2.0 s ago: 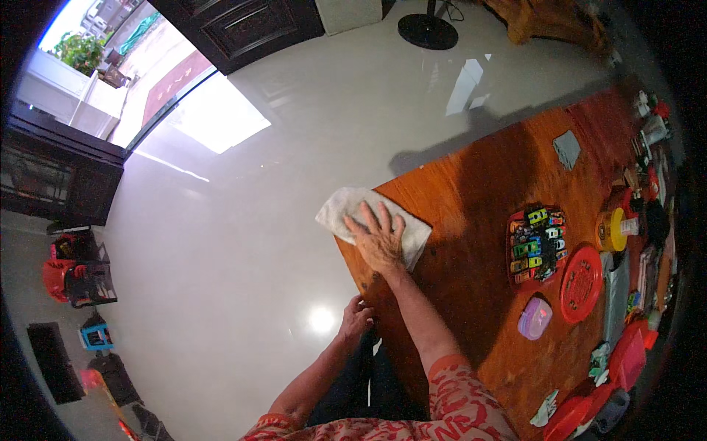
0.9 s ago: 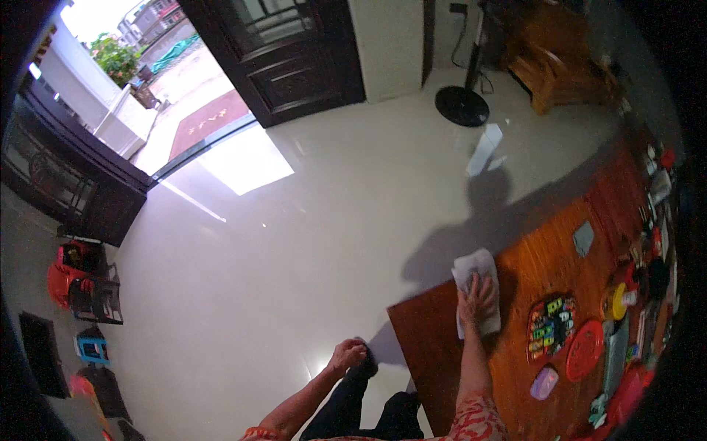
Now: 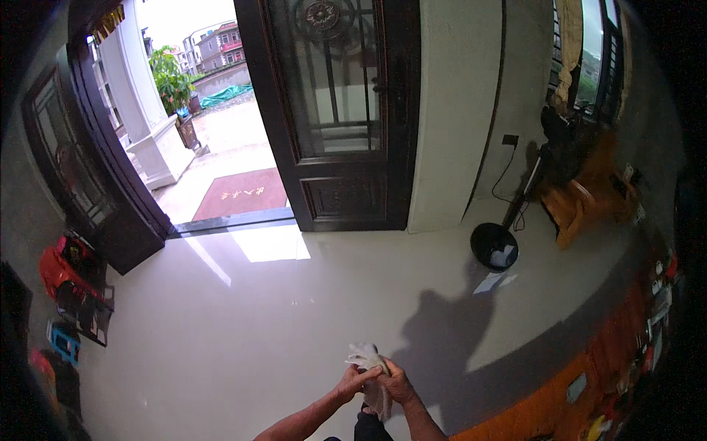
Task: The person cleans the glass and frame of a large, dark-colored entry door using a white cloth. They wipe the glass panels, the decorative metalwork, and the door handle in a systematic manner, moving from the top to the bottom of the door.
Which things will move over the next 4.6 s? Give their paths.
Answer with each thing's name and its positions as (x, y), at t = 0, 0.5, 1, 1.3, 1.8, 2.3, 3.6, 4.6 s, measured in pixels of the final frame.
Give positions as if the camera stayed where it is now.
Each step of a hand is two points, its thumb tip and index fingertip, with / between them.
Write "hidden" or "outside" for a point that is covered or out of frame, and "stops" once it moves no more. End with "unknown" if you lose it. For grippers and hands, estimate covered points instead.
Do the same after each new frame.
white cloth: (372, 375) (368, 260) (351, 201) (345, 191) (346, 172) (324, 130) (353, 68) (321, 121)
dark door with glass panel and lever handle: (337, 99) (337, 99) (337, 99) (337, 99) (341, 91) (348, 77) (345, 62) (337, 67)
left hand: (376, 367)/(374, 363) (360, 255)/(356, 259) (345, 194)/(344, 197) (336, 186)/(335, 188) (339, 169)/(335, 172) (324, 130)/(319, 132) (366, 74)/(359, 70) (340, 117)/(330, 114)
right hand: (375, 370)/(375, 356) (380, 252)/(376, 248) (373, 156)/(372, 152) (390, 99)/(390, 87) (389, 105)/(389, 96) (407, 83)/(418, 69) (422, 113)/(444, 115) (429, 104)/(449, 115)

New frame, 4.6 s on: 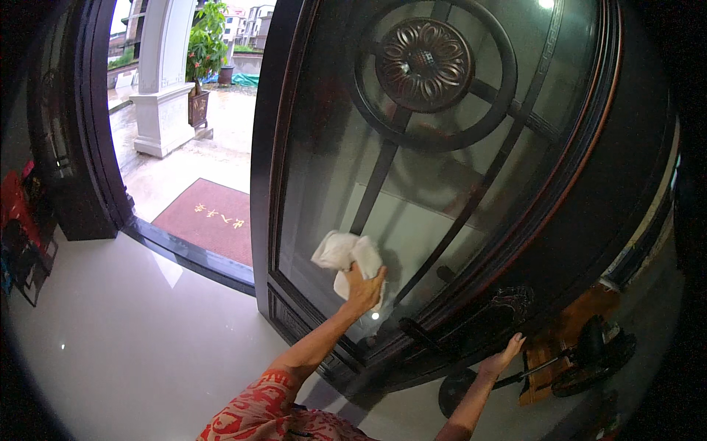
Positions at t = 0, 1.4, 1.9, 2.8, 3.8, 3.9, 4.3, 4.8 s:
white cloth: (349, 260) (334, 212) (389, 191) (344, 223) (300, 183) (293, 192) (298, 220) (387, 169)
dark door with glass panel and lever handle: (420, 182) (420, 197) (422, 189) (420, 199) (417, 189) (421, 190) (420, 188) (434, 202)
left hand: (382, 270)/(368, 253) (362, 217)/(341, 202) (407, 212)/(390, 175) (376, 239)/(349, 220) (324, 199)/(319, 178) (317, 211)/(315, 192) (316, 221)/(309, 215) (413, 202)/(406, 170)
right hand: (519, 333)/(524, 337) (526, 347)/(531, 345) (526, 347)/(530, 347) (528, 346)/(533, 345) (528, 357)/(538, 356) (526, 360)/(537, 358) (529, 359)/(534, 353) (527, 342)/(527, 343)

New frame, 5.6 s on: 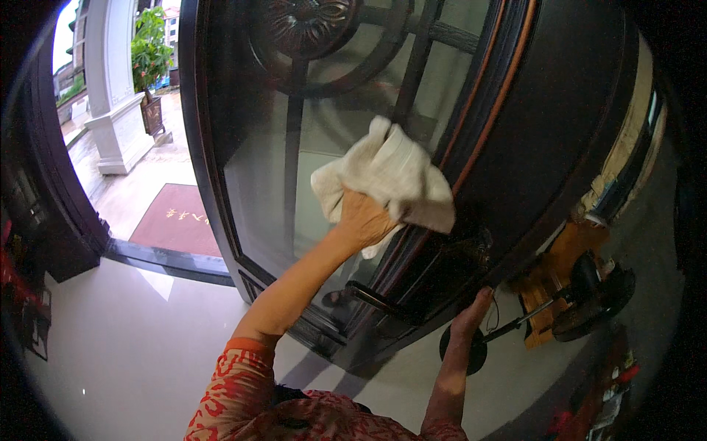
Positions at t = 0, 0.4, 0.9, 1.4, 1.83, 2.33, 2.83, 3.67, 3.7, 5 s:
white cloth: (384, 180) (317, 240) (363, 154) (421, 211) (455, 197) (481, 213) (441, 283) (414, 266) (412, 266) (371, 304)
dark door with glass panel and lever handle: (353, 149) (344, 149) (349, 123) (351, 135) (356, 133) (368, 143) (370, 144) (379, 162) (378, 163) (381, 182)
left hand: (411, 208)/(413, 176) (339, 255)/(329, 228) (382, 186)/(380, 159) (450, 246)/(444, 208) (492, 231)/(478, 194) (501, 239)/(490, 202) (462, 295)/(449, 274) (447, 280)/(435, 268) (447, 285)/(434, 273) (418, 306)/(396, 290)
right hand: (489, 285)/(492, 287) (482, 286)/(485, 281) (473, 283)/(481, 278) (469, 277)/(471, 270) (468, 273)/(459, 266) (466, 280)/(465, 259) (463, 282)/(464, 253) (461, 294)/(482, 260) (463, 294)/(483, 260) (483, 280)/(478, 266)

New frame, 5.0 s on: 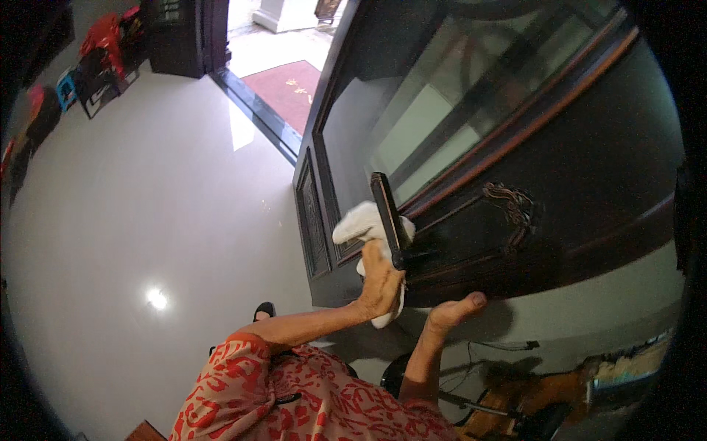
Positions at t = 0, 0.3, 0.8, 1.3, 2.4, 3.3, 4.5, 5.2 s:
white cloth: (368, 228) (380, 200) (357, 253) (383, 168) (379, 124) (333, 194) (342, 102) (367, 42)
dark door with glass panel and lever handle: (458, 138) (458, 138) (459, 135) (463, 137) (474, 137) (484, 155) (492, 138) (490, 126)
left hand: (401, 269)/(398, 237) (403, 241)/(392, 214) (372, 244)/(368, 235) (404, 192)/(378, 168) (401, 162)/(399, 133) (348, 187)/(350, 196) (357, 107)/(338, 101) (389, 67)/(381, 41)
right hand: (471, 303)/(480, 290) (488, 309)/(496, 298) (490, 314)/(505, 303) (482, 331)/(500, 324) (463, 344)/(492, 352) (465, 367)/(486, 378) (434, 310)/(452, 324) (415, 274)/(431, 280)

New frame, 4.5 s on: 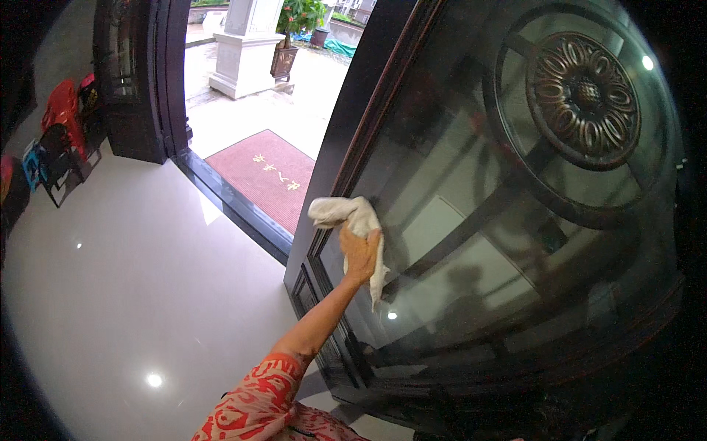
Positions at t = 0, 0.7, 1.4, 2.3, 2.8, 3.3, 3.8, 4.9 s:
white cloth: (355, 224) (400, 162) (349, 209) (371, 274) (520, 231) (390, 188) (397, 67) (368, 96)
left hand: (376, 231)/(347, 221) (432, 199)/(420, 161) (369, 237)/(353, 213) (309, 248)/(375, 259) (343, 195)/(349, 191) (335, 210)/(339, 211) (314, 240)/(316, 241) (309, 230)/(312, 231)
right hand: (486, 410)/(501, 411) (464, 387)/(477, 384) (386, 382)/(394, 379) (342, 298)/(367, 281) (500, 243)/(537, 242) (399, 207)/(383, 179) (401, 84)/(390, 52) (361, 113)/(351, 90)

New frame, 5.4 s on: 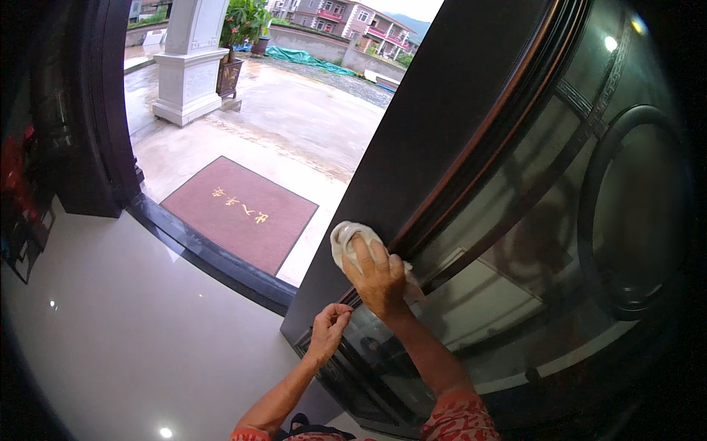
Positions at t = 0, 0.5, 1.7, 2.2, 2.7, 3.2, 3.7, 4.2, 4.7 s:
white cloth: (359, 247) (417, 147) (424, 129) (375, 174) (424, 183) (445, 185) (395, 260) (398, 210) (359, 254)
left hand: (348, 313)/(350, 311) (362, 294)/(347, 264) (368, 293)/(351, 240) (366, 295)/(350, 242) (362, 294)/(350, 239) (364, 298)/(349, 239) (356, 293)/(351, 238) (347, 288)/(337, 247) (327, 317)/(326, 307)
right hand: (359, 261)/(350, 251) (414, 163)/(413, 141) (427, 147)/(423, 122) (382, 199)/(366, 176) (434, 205)/(426, 183) (447, 207)/(446, 179) (404, 280)/(392, 265) (396, 227)/(388, 210) (352, 277)/(347, 261)

